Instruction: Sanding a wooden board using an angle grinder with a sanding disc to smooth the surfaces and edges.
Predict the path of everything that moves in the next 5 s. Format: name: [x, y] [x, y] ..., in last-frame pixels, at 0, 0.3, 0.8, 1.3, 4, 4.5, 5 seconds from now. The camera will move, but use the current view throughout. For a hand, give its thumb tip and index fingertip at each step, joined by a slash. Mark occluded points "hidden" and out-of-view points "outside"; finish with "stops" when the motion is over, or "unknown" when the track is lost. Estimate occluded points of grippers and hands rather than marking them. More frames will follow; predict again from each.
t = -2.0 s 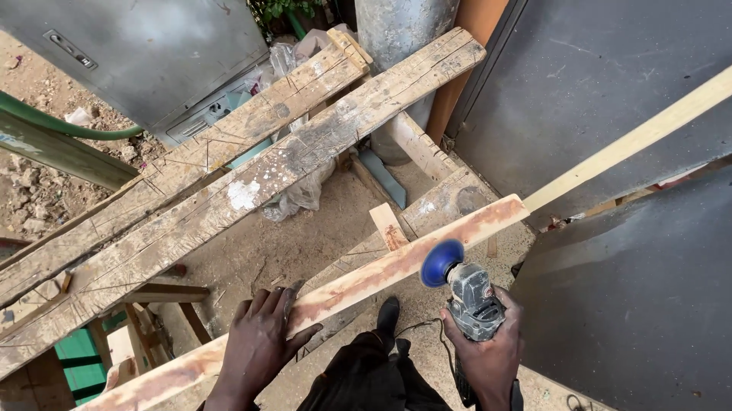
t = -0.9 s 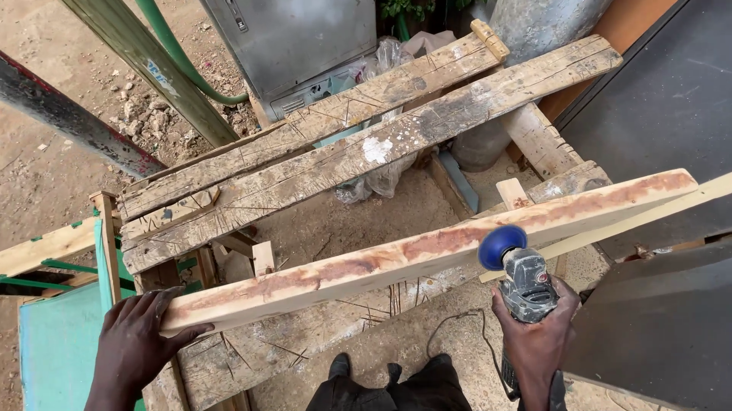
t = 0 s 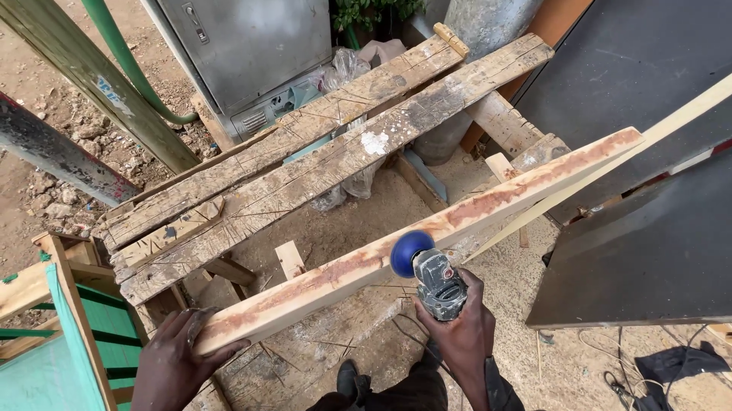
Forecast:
wooden board with reddish edge: [429, 234] [425, 235] [415, 249] [410, 248] hidden [429, 238] [435, 234]
angle grinder with blue sanding disc: [439, 288] [525, 251] [618, 207] [561, 224] [691, 170] [662, 187] [566, 236]
left hand: [240, 346]/[213, 313] [237, 347]/[214, 309] [223, 354]/[198, 309] [229, 351]/[193, 315] unknown
right hand: [414, 301]/[460, 271] [501, 257]/[549, 237] [595, 206]/[640, 196] [537, 231]/[580, 211] [666, 169]/[713, 162] [636, 188]/[685, 178] [533, 241]/[585, 222]

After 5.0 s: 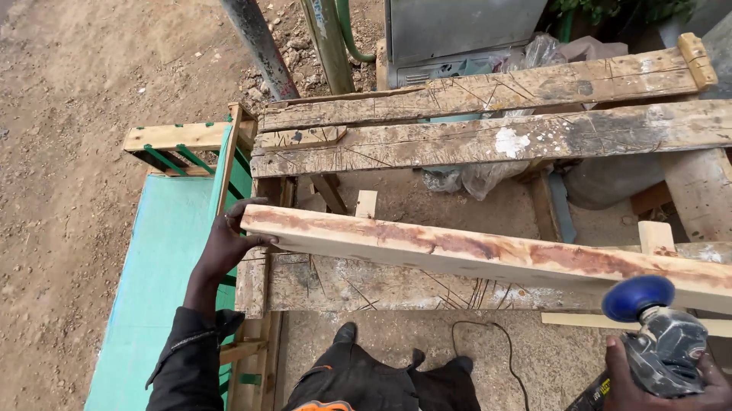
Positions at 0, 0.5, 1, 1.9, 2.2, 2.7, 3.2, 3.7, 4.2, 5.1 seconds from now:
wooden board with reddish edge: [503, 257] [435, 246] [454, 244] [457, 246] [416, 244] [371, 242] [375, 243] [390, 248] [361, 242] [432, 288]
angle grinder with blue sanding disc: [661, 354] [443, 302] [367, 284] [536, 314] [424, 301] [317, 273] [252, 262] [286, 271] [440, 380] outside
left hand: [275, 242]/[268, 204] [263, 241]/[269, 213] [263, 239]/[270, 212] [262, 237]/[267, 214] [256, 240]/[262, 210] [247, 239]/[254, 205] [254, 240]/[262, 207] [250, 242]/[258, 206] [246, 242]/[256, 202] [264, 261]/[251, 215]
right hand: [612, 332]/[704, 356] [415, 289]/[476, 302] [338, 284]/[396, 280] [508, 299]/[571, 316] [398, 290]/[456, 299] [296, 275]/[340, 268] [233, 268]/[276, 250] [262, 273]/[311, 266] [424, 356]/[431, 380] outside

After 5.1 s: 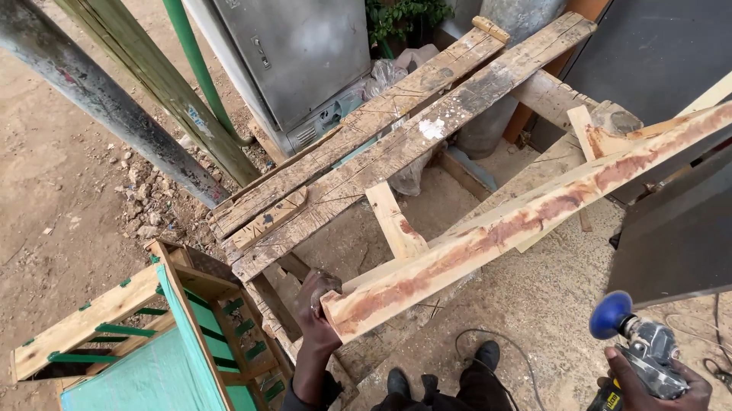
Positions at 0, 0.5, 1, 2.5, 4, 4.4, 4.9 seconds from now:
wooden board with reddish edge: [520, 223] outside outside [667, 334] [657, 313] stops
angle grinder with blue sanding disc: [643, 360] outside outside outside [703, 403] outside [713, 402]
left hand: [365, 315]/[328, 283] [569, 364]/[505, 313] outside [647, 342]/[635, 308] [649, 325]/[636, 295] stops

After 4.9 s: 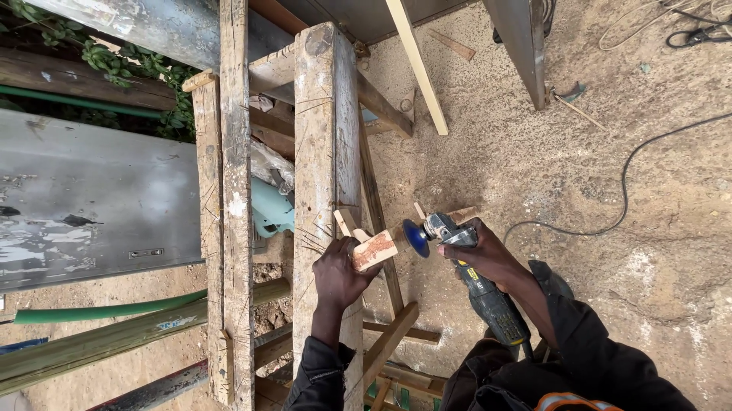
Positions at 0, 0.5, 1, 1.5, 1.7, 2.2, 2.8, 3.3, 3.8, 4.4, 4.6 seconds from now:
wooden board with reddish edge: [391, 240] [393, 237] [395, 240] [384, 246] [404, 235] [390, 245] [389, 245] [387, 245] [411, 231] stops
angle grinder with blue sanding disc: [471, 269] [476, 268] [467, 268] [456, 269] [476, 257] [460, 269] [467, 273] [465, 268] [479, 252] [489, 251] [478, 251]
right hand: [442, 245]/[459, 233] [448, 242]/[466, 233] [436, 248]/[454, 231] [433, 251]/[452, 231] [455, 236]/[472, 229] [435, 249]/[452, 232] [443, 258]/[455, 233] [438, 255]/[452, 233] [454, 227]/[468, 217] [463, 231]/[478, 223] [457, 233]/[467, 221]

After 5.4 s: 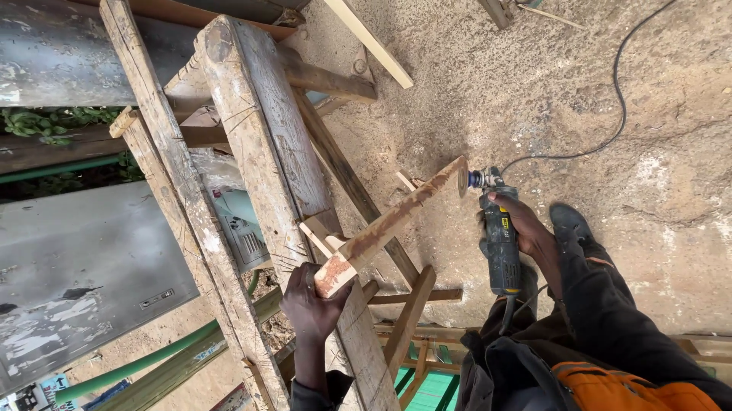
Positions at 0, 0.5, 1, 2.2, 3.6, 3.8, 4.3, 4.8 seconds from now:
wooden board with reddish edge: [381, 228] [381, 239] [396, 233] [374, 284] [325, 284] [335, 278] [362, 280] [344, 277]
angle grinder with blue sanding disc: [499, 228] [539, 248] [638, 286] [678, 299] [424, 314] [390, 345] [358, 317] [350, 318]
left hand: [353, 278]/[320, 265] [345, 282]/[349, 250] [386, 265]/[384, 227] [356, 319]/[364, 310] [350, 313]/[315, 292] [357, 303]/[323, 284] [368, 293]/[347, 282] [350, 289]/[336, 279]
right hand: [488, 195]/[479, 205] [528, 212]/[515, 217] [660, 241]/[641, 251] [705, 254]/[673, 255] [395, 319]/[419, 268] [352, 348]/[381, 292] [355, 341]/[355, 283] [352, 341]/[341, 288]

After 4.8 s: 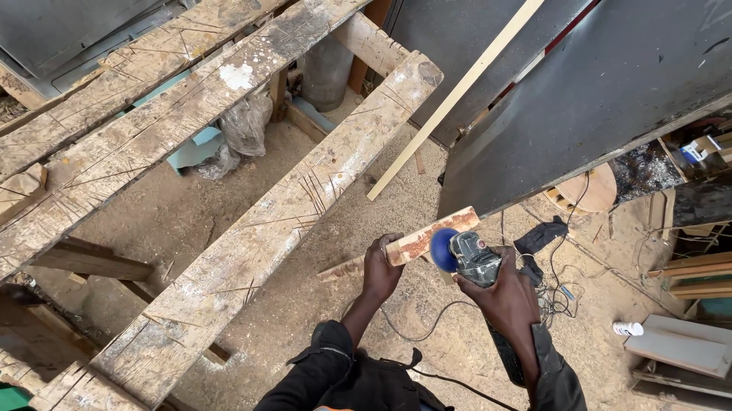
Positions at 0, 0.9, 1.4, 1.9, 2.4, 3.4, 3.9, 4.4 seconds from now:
wooden board with reddish edge: [419, 244] [428, 231] [430, 215] [421, 222] [419, 219] [417, 217] [415, 215] [417, 225]
angle grinder with blue sanding disc: [480, 268] [508, 234] [516, 210] [505, 202] [502, 201] [504, 198] [507, 193] [499, 191]
left hand: [406, 254]/[402, 238] [414, 247]/[410, 230] [413, 235]/[410, 217] [406, 238]/[411, 216] [399, 237]/[408, 215] [393, 238]/[397, 215] [392, 236]/[400, 213] [401, 248]/[408, 219]
right hand: [459, 280]/[497, 251] [481, 241]/[513, 222] [495, 220]/[523, 201] [482, 213]/[514, 195] [479, 212]/[511, 193] [487, 207]/[526, 183] [489, 202]/[527, 177] [483, 202]/[519, 179]

